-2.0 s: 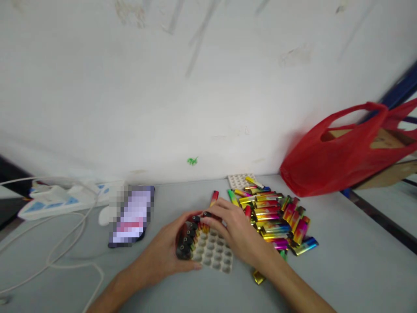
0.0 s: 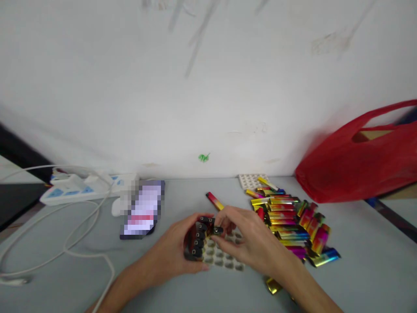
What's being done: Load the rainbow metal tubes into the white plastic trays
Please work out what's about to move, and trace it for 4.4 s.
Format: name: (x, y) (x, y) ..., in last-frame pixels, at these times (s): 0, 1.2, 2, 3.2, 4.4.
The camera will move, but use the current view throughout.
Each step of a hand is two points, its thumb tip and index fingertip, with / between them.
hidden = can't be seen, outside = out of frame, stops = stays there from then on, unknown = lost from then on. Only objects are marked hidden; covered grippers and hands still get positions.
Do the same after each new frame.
white plastic tray: (219, 250) (220, 247) (219, 243) (216, 239) (218, 236)
green-gold metal tube: (217, 230) (209, 221) stops
gold-silver metal tube: (267, 183) (267, 183) (251, 185) (208, 228) (208, 228)
green-gold metal tube: (273, 284) (273, 284) (273, 284) (273, 284) (268, 276)
left hand: (212, 271)/(215, 223) (208, 271)/(212, 226) (209, 267)/(212, 219) (210, 257)/(207, 213) (209, 258)/(209, 212)
right hand: (216, 237)/(215, 229) (238, 200)/(237, 200) (252, 187)/(250, 186) (216, 228)/(208, 214) (266, 281)/(263, 279)

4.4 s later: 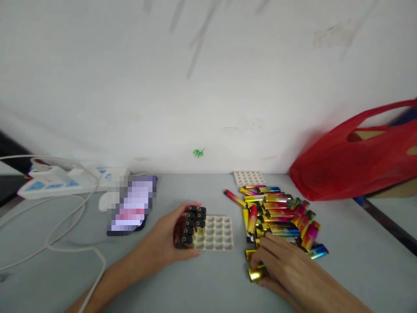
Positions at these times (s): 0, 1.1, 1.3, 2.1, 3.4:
green-gold metal tube: (259, 272) (210, 235) (206, 238) (200, 233) (200, 233)
red-gold metal tube: (251, 218) (251, 218) (251, 218) hidden (235, 205)
right hand: (256, 277)/(253, 275) (212, 243)/(205, 234) (209, 245)/(203, 236) (238, 211)/(231, 197) (238, 205)/(234, 203)

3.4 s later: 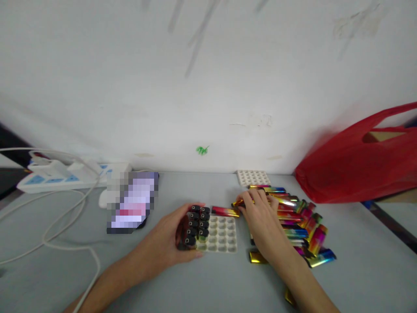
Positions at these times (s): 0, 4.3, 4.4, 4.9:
white plastic tray: (214, 234) (225, 235) (225, 235) (215, 232)
red-gold metal tube: (238, 205) hidden (201, 244) (201, 244)
red-gold metal tube: hidden (245, 211) (236, 212) (220, 240)
left hand: (205, 257)/(206, 211) (163, 247)/(187, 224) (188, 242)/(189, 205) (211, 264)/(204, 192)
right hand: (241, 205)/(237, 203) (239, 212)/(240, 213) (234, 217)/(236, 221) (211, 250)/(215, 241)

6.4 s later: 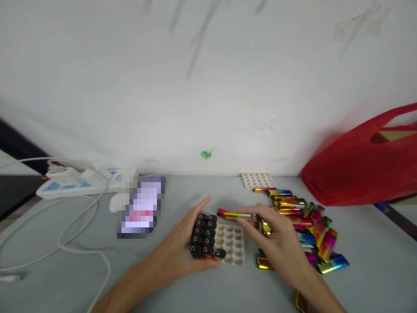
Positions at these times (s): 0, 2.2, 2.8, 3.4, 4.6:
gold-silver metal tube: (241, 216) (221, 243) stops
gold-silver metal tube: (265, 263) (264, 260) (254, 204) (235, 223) (222, 227)
right hand: (241, 220)/(235, 215) (254, 268)/(256, 261) (261, 204)/(252, 202) (232, 226)/(232, 227) (263, 212)/(264, 211)

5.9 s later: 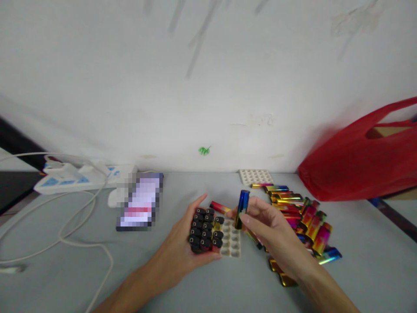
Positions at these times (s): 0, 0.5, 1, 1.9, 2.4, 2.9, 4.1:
blue-gold metal tube: (242, 210) (228, 226) (228, 228) (218, 228) (218, 228) (218, 228) hidden
gold-silver metal tube: (254, 238) (254, 238) (254, 238) (250, 228) (249, 225) (242, 225) (249, 233)
left hand: (221, 254)/(207, 197) (221, 254)/(207, 196) (222, 254)/(207, 197) (220, 254)/(208, 197) (220, 255)/(208, 197) (217, 258)/(206, 195) (220, 253)/(197, 192)
right hand: (239, 216)/(238, 214) (225, 231)/(223, 228) (226, 233)/(225, 225) (242, 215)/(236, 213) (245, 221)/(250, 224) (232, 219)/(235, 221) (250, 211)/(252, 208)

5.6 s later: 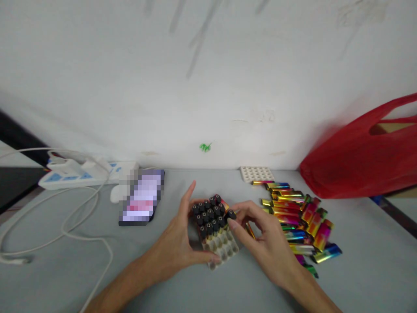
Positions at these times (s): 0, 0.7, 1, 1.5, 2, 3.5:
white plastic tray: (217, 241) (216, 242) (217, 241) (217, 241) (217, 235) (215, 228)
pink-yellow metal tube: (225, 206) (225, 206) (230, 210) (234, 211) (238, 214) (229, 219)
left hand: (222, 260)/(194, 183) (218, 257)/(196, 185) (217, 258)/(197, 186) (217, 256)/(198, 186) (216, 248)/(197, 185) (214, 238)/(192, 182)
right hand: (231, 222)/(228, 216) (237, 214)/(235, 203) (234, 216)/(233, 211) (232, 214)/(230, 210) (236, 215)/(233, 213) (253, 209)/(258, 221)

